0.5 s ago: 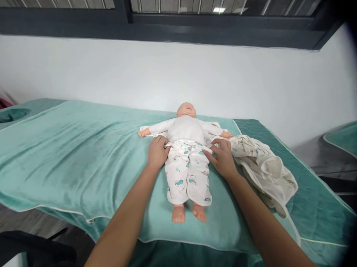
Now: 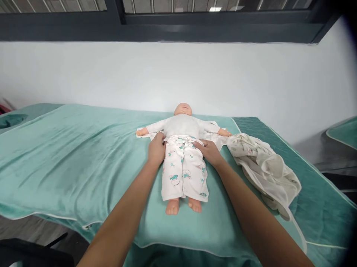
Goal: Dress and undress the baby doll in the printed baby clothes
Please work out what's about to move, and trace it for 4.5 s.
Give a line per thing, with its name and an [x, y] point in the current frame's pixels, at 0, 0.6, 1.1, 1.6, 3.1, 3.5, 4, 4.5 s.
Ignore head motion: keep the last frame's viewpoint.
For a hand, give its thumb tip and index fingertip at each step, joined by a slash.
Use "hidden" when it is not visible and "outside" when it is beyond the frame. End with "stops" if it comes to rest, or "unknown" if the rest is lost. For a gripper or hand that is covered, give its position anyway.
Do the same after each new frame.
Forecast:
baby doll: [183, 135] [185, 123] [185, 135] [185, 135] [185, 135] [185, 135] [185, 135] hidden
white baby pants with teal print: [185, 167] [183, 154] [185, 159] [184, 165] [183, 166] [179, 188] outside hidden
left hand: [164, 142]/[165, 141] [167, 131]/[169, 128] [164, 159]/[169, 154] [165, 158]/[169, 153] [177, 193]/[173, 164] [162, 207]/[166, 193] unknown
right hand: [193, 143]/[201, 151] [192, 134]/[198, 139] [195, 138]/[201, 144] [191, 175]/[198, 167] [188, 194]/[195, 164] [202, 214]/[202, 193] unknown

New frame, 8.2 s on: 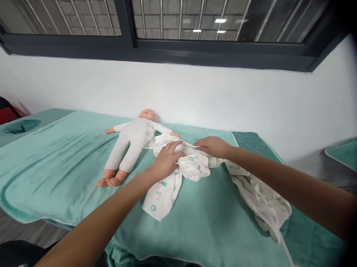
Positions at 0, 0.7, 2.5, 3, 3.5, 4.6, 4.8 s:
white baby pants with teal print: [174, 178] [196, 189] outside stops
cream long-sleeved baby shirt: [263, 202] [263, 202] [263, 202] [263, 202] [263, 202] [211, 185] [216, 184]
cream printed baby pants: hidden [244, 166] [244, 166] [244, 166] [244, 166] [210, 151] [227, 149]
left hand: [174, 161]/[184, 156] [186, 171]/[189, 156] outside unknown
right hand: [197, 147]/[193, 149] [202, 202]/[197, 177] [191, 249]/[178, 243] unknown

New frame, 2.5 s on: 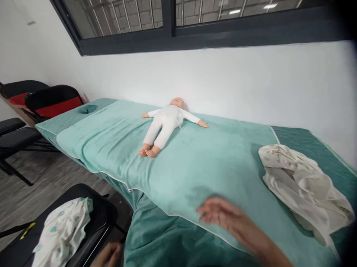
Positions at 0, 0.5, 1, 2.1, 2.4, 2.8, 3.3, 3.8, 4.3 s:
cream long-sleeved baby shirt: [307, 197] [307, 197] [307, 197] [245, 169] [252, 168] [249, 166] [248, 167] [248, 170] [248, 171]
cream printed baby pants: [282, 158] [282, 158] [282, 158] [241, 137] [263, 137] [290, 147] [264, 149] [319, 181] [336, 191]

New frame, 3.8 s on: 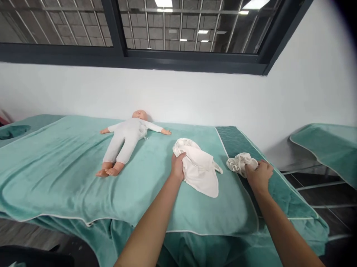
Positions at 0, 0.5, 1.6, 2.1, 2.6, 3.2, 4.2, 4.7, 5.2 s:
cream long-sleeved baby shirt: [198, 168] [185, 166] [187, 170] [186, 171] [183, 157] [183, 153] [181, 153] [184, 154] [186, 154]
cream printed baby pants: [242, 163] [250, 168] stops
left hand: [187, 154]/[183, 148] [196, 150]/[188, 153] [162, 144]/[160, 144] [177, 160]/[176, 156] [172, 143]/[167, 137] [175, 142]/[169, 138] [150, 152]/[147, 145] [151, 149]/[151, 147] [150, 147]/[149, 146]
right hand: [249, 164]/[252, 163] [195, 148]/[190, 131] [222, 138]/[219, 140] [185, 160]/[188, 154] [191, 146]/[196, 139] [190, 144]/[195, 140] [194, 189]/[197, 175] [217, 147]/[218, 145] [226, 143]/[228, 144]

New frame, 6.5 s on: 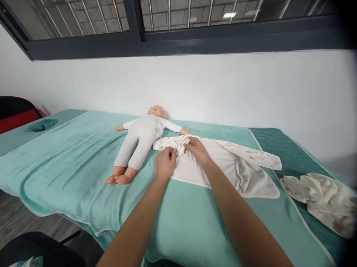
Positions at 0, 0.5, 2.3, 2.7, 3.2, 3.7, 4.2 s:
baby doll: [144, 131] [144, 131] [147, 130] [190, 135] [217, 153] [220, 159] [223, 159]
cream long-sleeved baby shirt: [215, 165] [214, 164] [184, 159] [184, 159] [184, 159] [184, 159] [189, 161]
left hand: [174, 151]/[173, 151] [179, 163]/[177, 158] [136, 130]/[143, 137] [180, 133]/[185, 137] [205, 151]/[207, 157] [203, 154]/[202, 155] [175, 141]/[175, 140]
right hand: [184, 143]/[186, 138] [188, 147]/[189, 144] [154, 112]/[164, 114] [198, 105]/[209, 106] [219, 124]/[226, 122] [184, 143]/[182, 136] [185, 142]/[184, 136]

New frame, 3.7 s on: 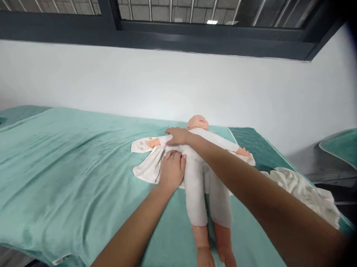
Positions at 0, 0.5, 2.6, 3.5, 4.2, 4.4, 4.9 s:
baby doll: [202, 161] [205, 161] [187, 153] [194, 157] stops
cream long-sleeved baby shirt: [163, 165] [172, 165] [213, 173] [210, 165] [213, 169] stops
left hand: [184, 156]/[184, 158] [158, 143]/[157, 143] [183, 131]/[178, 132] [188, 166]/[181, 179] [207, 143]/[205, 143] [222, 143]/[225, 137] [214, 142]/[216, 136]
right hand: [167, 146]/[165, 137] [167, 144]/[166, 138] [203, 146]/[203, 138] [204, 148]/[201, 141] [207, 149]/[202, 143] [211, 154]/[203, 153] [226, 151]/[220, 151]

